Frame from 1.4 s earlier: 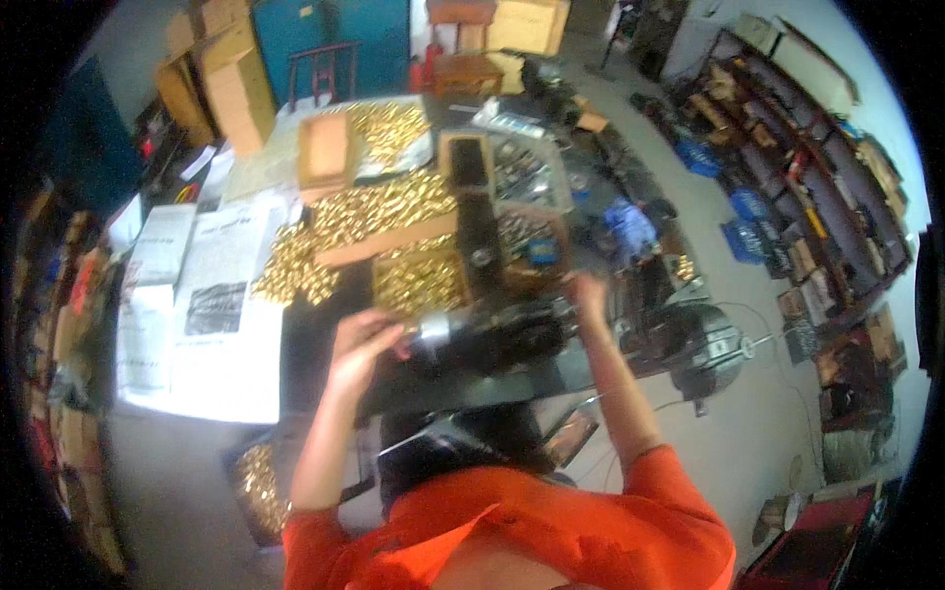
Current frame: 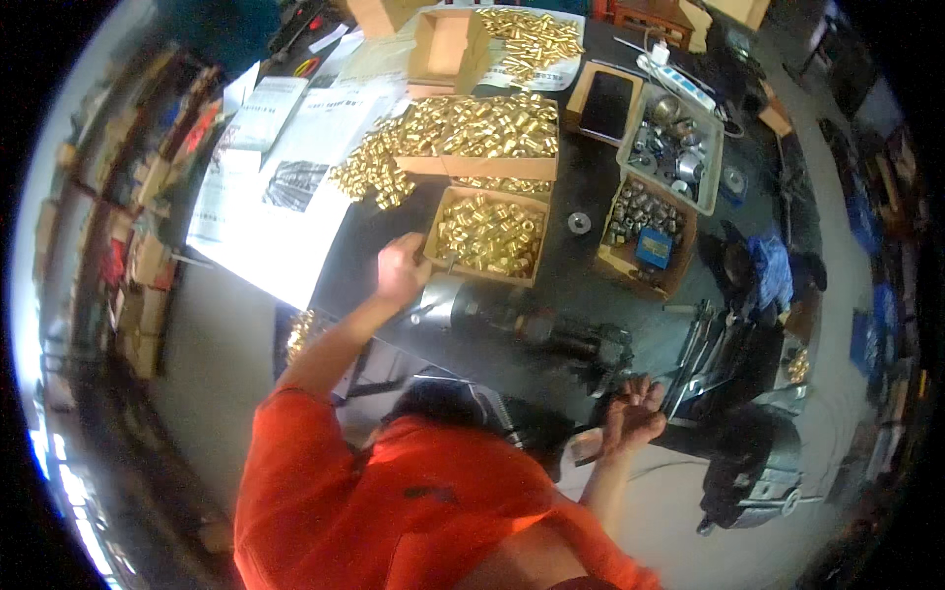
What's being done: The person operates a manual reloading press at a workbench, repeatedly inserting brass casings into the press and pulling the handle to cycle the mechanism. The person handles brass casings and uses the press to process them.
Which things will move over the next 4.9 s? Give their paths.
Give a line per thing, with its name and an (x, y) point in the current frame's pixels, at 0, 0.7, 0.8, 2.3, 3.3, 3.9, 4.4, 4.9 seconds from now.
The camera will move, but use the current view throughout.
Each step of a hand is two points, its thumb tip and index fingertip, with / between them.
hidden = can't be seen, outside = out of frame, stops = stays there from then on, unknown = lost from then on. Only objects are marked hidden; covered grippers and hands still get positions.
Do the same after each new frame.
black manual press with silver head: (517, 324) (536, 332) (535, 331) (500, 328) stops
metal press handle: (608, 450) (596, 453) (595, 454) (670, 403) (664, 379) stops
bunch of loose brass casings: (376, 162) (376, 162) (376, 162) (398, 173) (400, 214) (385, 217) (366, 220) (366, 220)
brass casing: hidden hidden hidden hidden hidden hidden (438, 196) (453, 277)
left hand: (423, 256)/(425, 246) (428, 248)/(426, 242) (429, 248)/(426, 242) (417, 135)/(420, 130) (423, 173)/(410, 163) (450, 187)/(436, 176) (439, 205)/(433, 197) (442, 274)/(455, 280)
right hand: (667, 414)/(652, 399) (658, 400)/(652, 387) (657, 401)/(652, 387) (684, 408)/(686, 385) (688, 399)/(689, 368) (683, 400)/(685, 367) (683, 395)/(685, 367) (685, 387)/(677, 376)

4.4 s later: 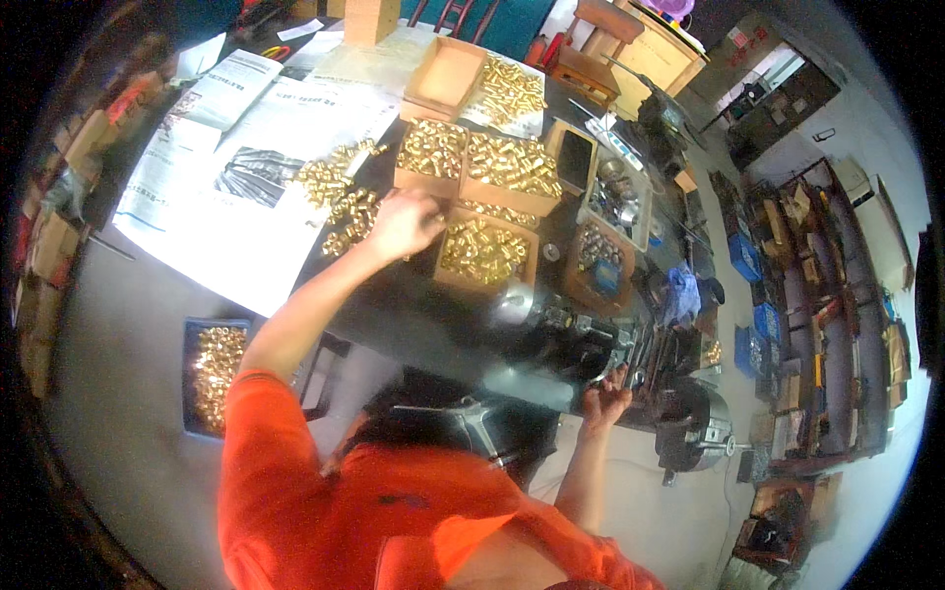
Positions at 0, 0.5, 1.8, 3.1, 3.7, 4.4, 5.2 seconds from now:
metal press handle: (605, 379) (615, 377) (644, 328) (620, 340) (605, 380) (608, 375) (615, 378)
brass casing: (439, 217) (498, 288) (497, 298) (489, 297) (495, 252) hidden hidden
brass casing: hidden hidden hidden hidden hidden (364, 256) (501, 297)
left hand: (439, 225)/(432, 216) (493, 285)/(496, 291) (491, 307)/(497, 296) (486, 296)/(487, 290) (489, 255)/(487, 247) (371, 266)/(365, 256) (489, 300)/(497, 294)
right hand: (627, 386)/(624, 366) (634, 377)/(627, 369) (674, 309)/(663, 307) (639, 321)/(627, 322) (631, 364)/(623, 364) stops

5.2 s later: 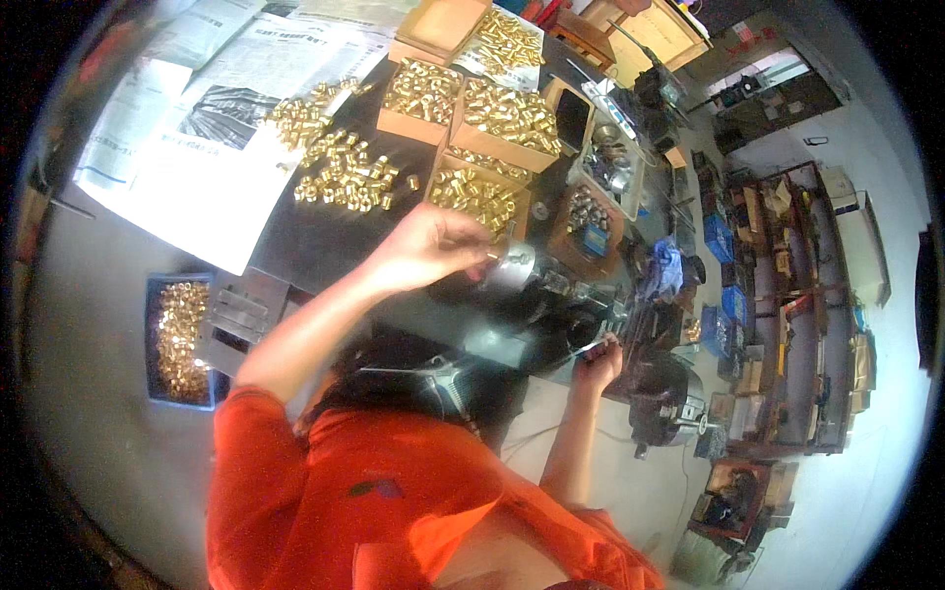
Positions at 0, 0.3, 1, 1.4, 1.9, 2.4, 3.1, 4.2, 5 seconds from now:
metal press handle: (595, 347) (605, 359) (611, 319) (610, 315) (631, 302) (601, 352) (622, 359) (589, 343) (593, 346)
brass casing: (495, 255) (491, 253) (489, 254) (493, 259) (486, 251) (484, 252) (486, 196) hidden hidden
brass casing: hidden hidden hidden hidden hidden hidden hidden (354, 204) (465, 246)
left hand: (481, 257)/(490, 251) (482, 261)/(489, 254) (482, 265)/(492, 249) (484, 263)/(492, 256) (486, 248)/(472, 253) (484, 241)/(464, 272) (477, 200)/(466, 207) (355, 211)/(350, 199) (446, 254)/(447, 243)
right hand: (616, 337)/(607, 336) (632, 353)/(623, 352) (617, 303)/(609, 295) (613, 295)/(606, 289) (662, 289)/(652, 285) (624, 341)/(616, 343) (651, 351)/(638, 353) (611, 330)/(602, 330) (612, 332)/(605, 330)

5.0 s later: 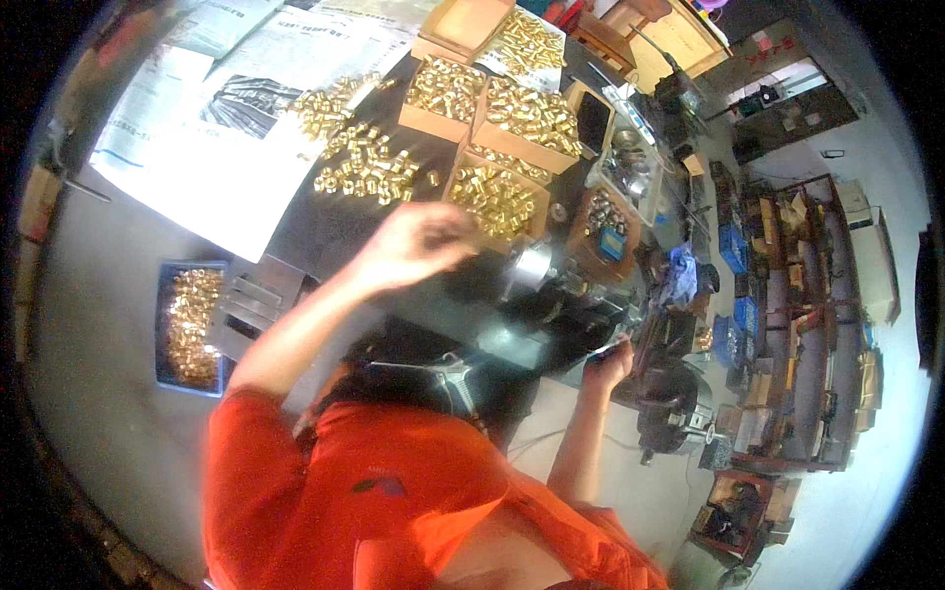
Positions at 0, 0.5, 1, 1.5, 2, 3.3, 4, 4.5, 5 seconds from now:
metal press handle: (605, 350) (617, 363) (637, 306) (625, 329) (621, 362) (607, 342) (606, 348) (642, 353) (617, 327)
brass casing: (484, 242) (514, 253) (511, 251) (515, 254) (500, 253) hidden hidden hidden hidden
brass casing: hidden hidden hidden hidden hidden (388, 195) (510, 252) stops
left hand: (465, 249)/(466, 238) (507, 255)/(512, 251) (503, 261)/(510, 247) (510, 258)/(512, 251) (499, 245)/(494, 255) (382, 210)/(378, 201) (493, 250)/(498, 244) (503, 255)/(506, 247) (502, 259)/(510, 246)
right hand: (625, 336)/(618, 334) (646, 356)/(636, 355) (658, 284)/(647, 278) (623, 304)/(619, 299) (652, 351)/(641, 352) (625, 328)/(617, 325) (628, 339)/(618, 337) (672, 343)/(660, 345) (625, 308)/(617, 299)

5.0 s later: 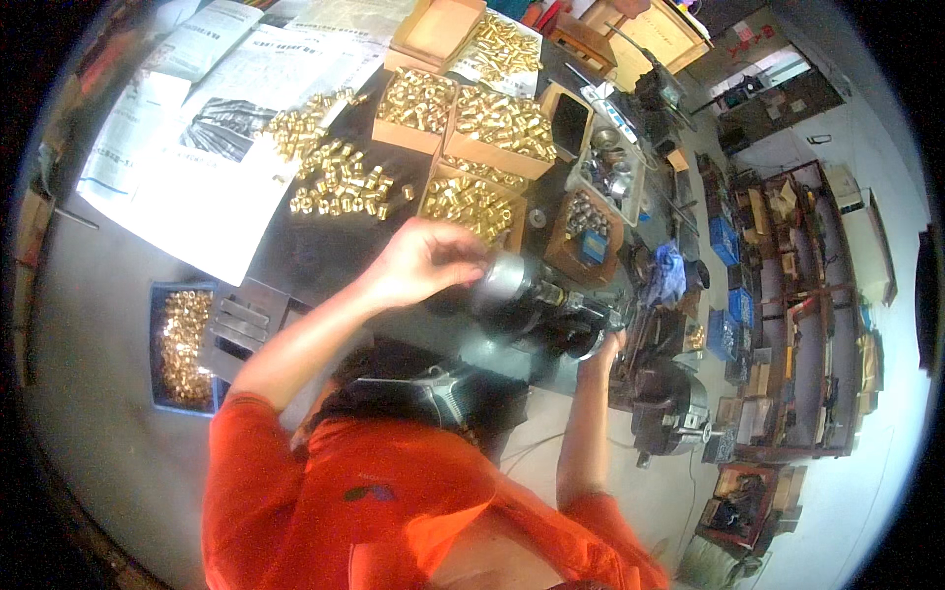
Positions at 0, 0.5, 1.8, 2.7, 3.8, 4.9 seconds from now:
metal press handle: (608, 333) (635, 321) (601, 343) (596, 353) (610, 330) (632, 329)
brass casing: hidden hidden (378, 208) (487, 267) (485, 267) (482, 216)
left hand: (479, 273)/(487, 259) (478, 262)/(479, 261) (380, 209)/(372, 203) (472, 261)/(479, 253) (483, 267)/(481, 265) (472, 222)/(471, 211)
right hand: (615, 313)/(608, 305) (667, 309)/(657, 308) (617, 324)/(607, 315) (617, 341)/(608, 339) (609, 307)/(604, 302) (668, 320)/(658, 315)

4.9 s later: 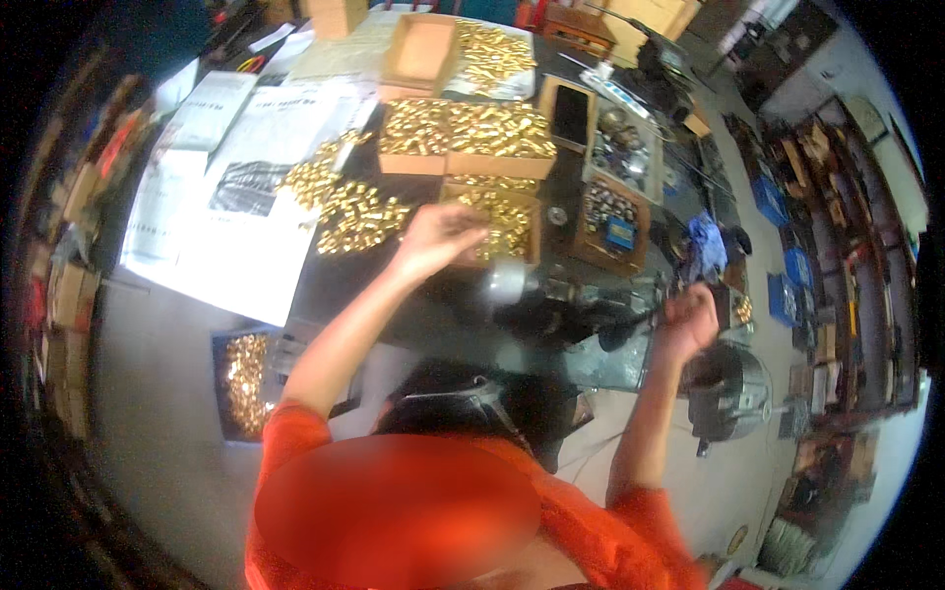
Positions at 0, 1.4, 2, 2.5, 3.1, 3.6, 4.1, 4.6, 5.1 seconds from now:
metal press handle: (664, 310) (638, 344) (662, 290) (657, 321) (636, 347) (667, 346) (636, 334) (637, 345) (640, 347)
brass casing: hidden (497, 275) (495, 278) (500, 278) (485, 276) (473, 216) hidden hidden hidden
brass casing: hidden hidden hidden hidden hidden hidden (383, 233) (385, 249) (497, 271)
left hand: (480, 235)/(478, 225) (486, 279)/(489, 270) (485, 287)/(489, 269) (490, 281)/(490, 276) (478, 270)/(479, 271) (463, 225)/(459, 219) (388, 243)/(380, 233) (391, 257)/(381, 252) (486, 275)/(490, 267)
right hand: (701, 294)/(689, 291) (660, 332)/(650, 331) (683, 263)/(675, 260) (650, 298)/(641, 292) (662, 331)/(654, 337) (703, 330)/(686, 336) (654, 310)/(645, 312) (655, 327)/(646, 327) (663, 333)/(651, 332)

